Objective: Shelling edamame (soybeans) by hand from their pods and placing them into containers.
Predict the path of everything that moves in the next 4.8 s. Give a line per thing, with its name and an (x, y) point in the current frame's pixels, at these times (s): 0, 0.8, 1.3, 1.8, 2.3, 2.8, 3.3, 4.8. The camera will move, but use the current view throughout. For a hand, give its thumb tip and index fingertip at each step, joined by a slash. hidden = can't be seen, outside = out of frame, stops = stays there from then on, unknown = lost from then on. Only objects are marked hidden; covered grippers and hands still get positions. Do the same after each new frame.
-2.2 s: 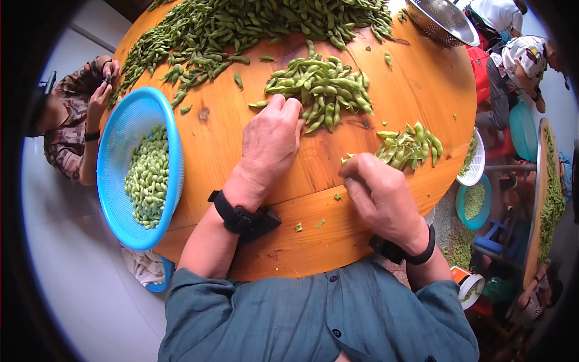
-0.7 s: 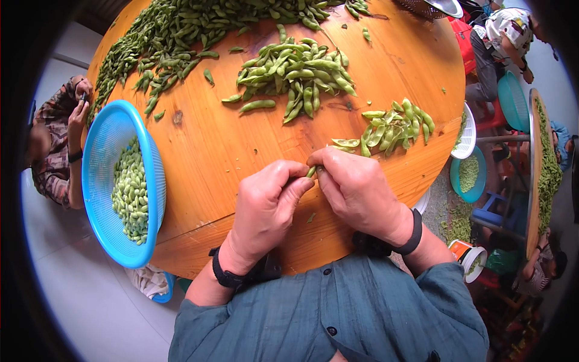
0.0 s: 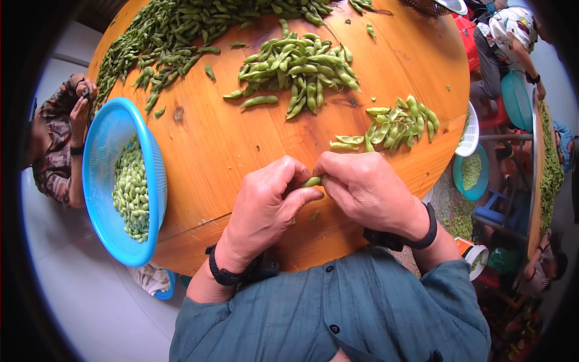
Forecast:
small black-handled knife: hidden hidden hidden hidden hidden (337, 161) (350, 190) hidden
green edamame pod: (311, 182) (304, 168) (314, 179) (302, 175) (306, 169) (310, 164) (321, 172) hidden
left hand: (316, 193)/(303, 179) (293, 164)/(303, 160) (304, 169)/(315, 178) (293, 157)/(308, 170) (290, 154)/(306, 164) (308, 165)/(310, 163) (325, 180)/(312, 178) (306, 176)/(311, 194)
right hand: (328, 177)/(329, 178) (344, 179)/(341, 168) (321, 180)/(330, 175) (311, 173)/(317, 173) (305, 169)/(314, 174) (315, 165)/(321, 157) (327, 165)/(332, 161) (316, 185)/(325, 188)

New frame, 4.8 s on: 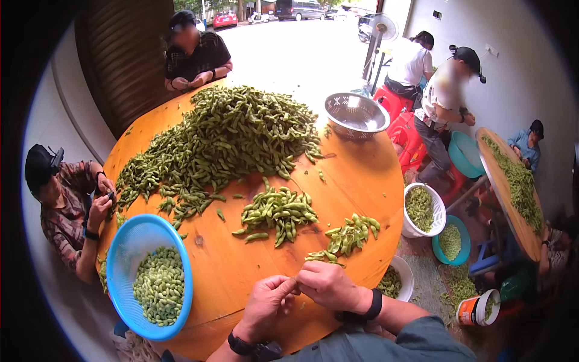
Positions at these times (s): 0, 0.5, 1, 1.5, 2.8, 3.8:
small black-handled knife: hidden hidden hidden (318, 271) (310, 269) (328, 290)
green edamame pod: (257, 236) (257, 236) (257, 236) (276, 253) (299, 273) (295, 275)
left hand: (292, 278)/(298, 290) (226, 283)/(228, 280) (242, 256)/(241, 240) (271, 255)/(275, 256) (291, 277)/(295, 278) (285, 272)/(295, 278)
right hand: (300, 283)/(306, 284) (329, 254)/(327, 249) (317, 262)/(315, 257) (312, 269)/(306, 265) (308, 271)/(304, 270) (303, 274)/(301, 279)

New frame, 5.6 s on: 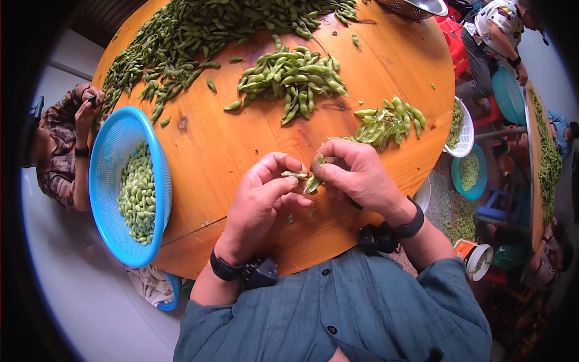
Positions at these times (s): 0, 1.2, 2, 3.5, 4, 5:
small black-handled knife: (348, 195) (342, 167) (345, 167) (328, 165) (322, 171) (324, 171)
green edamame pod: (309, 178) (315, 167) (317, 167) hidden hidden hidden
green edamame pod: hidden hidden hidden (291, 148) (304, 165) (307, 172)
left hand: (295, 172)/(299, 166) (298, 167)/(298, 164) (289, 179)/(295, 172) (282, 153)/(285, 149) (299, 175)/(295, 173) (305, 184)/(297, 177)
right hand: (316, 169)/(316, 172) (321, 165)/(327, 157) (327, 165)/(327, 158) (322, 168)/(313, 161) (319, 175)/(310, 176) (318, 175)/(315, 175)

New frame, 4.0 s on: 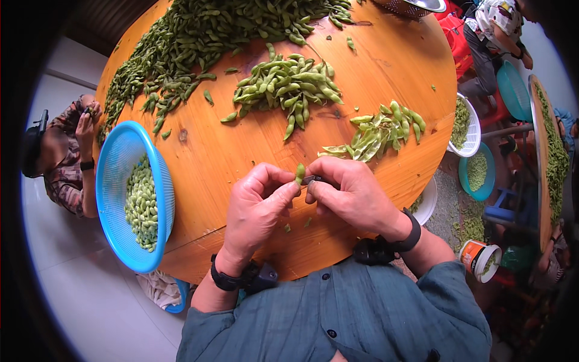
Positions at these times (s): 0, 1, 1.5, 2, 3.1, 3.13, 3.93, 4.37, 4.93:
small black-handled knife: (318, 180) (320, 180) (336, 216) (334, 215) (336, 217) (337, 217) (323, 197) (342, 212) (341, 213)
green edamame pod: (299, 175) (303, 182) (301, 182) (299, 178) (302, 186) (303, 186) (300, 190) (307, 181) (308, 182)
right hand: (314, 185)/(306, 185) (314, 184)/(312, 184) (309, 186)/(306, 194) (308, 183)/(304, 191) (311, 190)/(309, 199) (311, 191)/(309, 199) (315, 192)/(313, 194) stops

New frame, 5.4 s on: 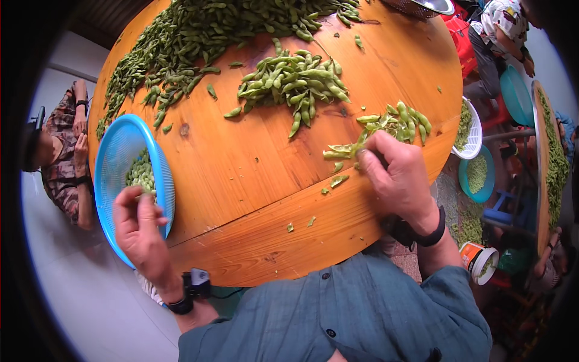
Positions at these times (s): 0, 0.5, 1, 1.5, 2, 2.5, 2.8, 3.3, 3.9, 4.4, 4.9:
small black-handled knife: (380, 160) (380, 153) (346, 166) (330, 176) stops
green edamame pod: (295, 125) (295, 125) (299, 147) (310, 169) (314, 172) (314, 173) (313, 172) (310, 170) (313, 171) (316, 174) (313, 178)
left hand: (147, 197)/(142, 187) (262, 152)/(254, 142) (297, 158)/(291, 152) (308, 180)/(301, 176) (310, 185)/(301, 183) (310, 184)/(307, 179) (309, 182)/(308, 180) (305, 178)/(308, 174) (306, 180)/(305, 179) (310, 183)/(310, 181) (306, 177)/(312, 182)
right hand: (362, 153)/(369, 153) (370, 149)/(368, 144) (341, 168)/(331, 155) (327, 179)/(318, 176) (327, 176)/(320, 172) (326, 175)/(321, 172) (326, 174)/(322, 168) (330, 172)/(323, 163) (331, 173)/(326, 165) (328, 173)/(326, 167) (327, 172)/(328, 172)

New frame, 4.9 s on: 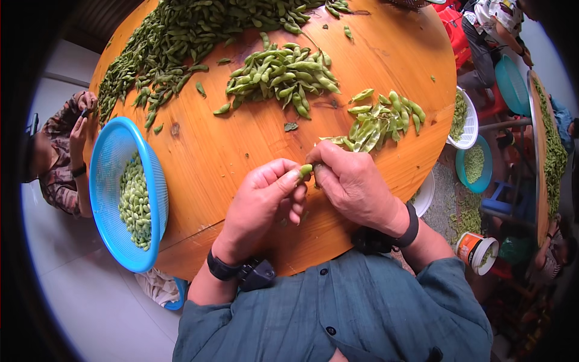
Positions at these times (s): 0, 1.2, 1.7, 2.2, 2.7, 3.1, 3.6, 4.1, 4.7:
small black-handled knife: (318, 167) (347, 202) (339, 201) (332, 179) (327, 178) (341, 167) (345, 199) (343, 201) (350, 179)
green edamame pod: (304, 171) (310, 168) (306, 167) (291, 165) (305, 166) (311, 172) (312, 173) (309, 172) (287, 174)
left hand: (297, 171)/(304, 175) (308, 177)/(301, 170) (296, 164)/(301, 174) (278, 150)/(296, 164) (298, 160)/(306, 182) (298, 161)/(305, 171) (306, 179)/(302, 178) (309, 177)/(304, 176) (280, 164)/(296, 170)
right hand: (319, 165)/(319, 165) (319, 167)/(315, 167) (315, 163)/(310, 165) (307, 184)/(317, 171) (312, 177)/(318, 172) (318, 167)/(316, 165) (314, 164)/(315, 170) (313, 160)/(314, 171) (320, 165)/(321, 160)

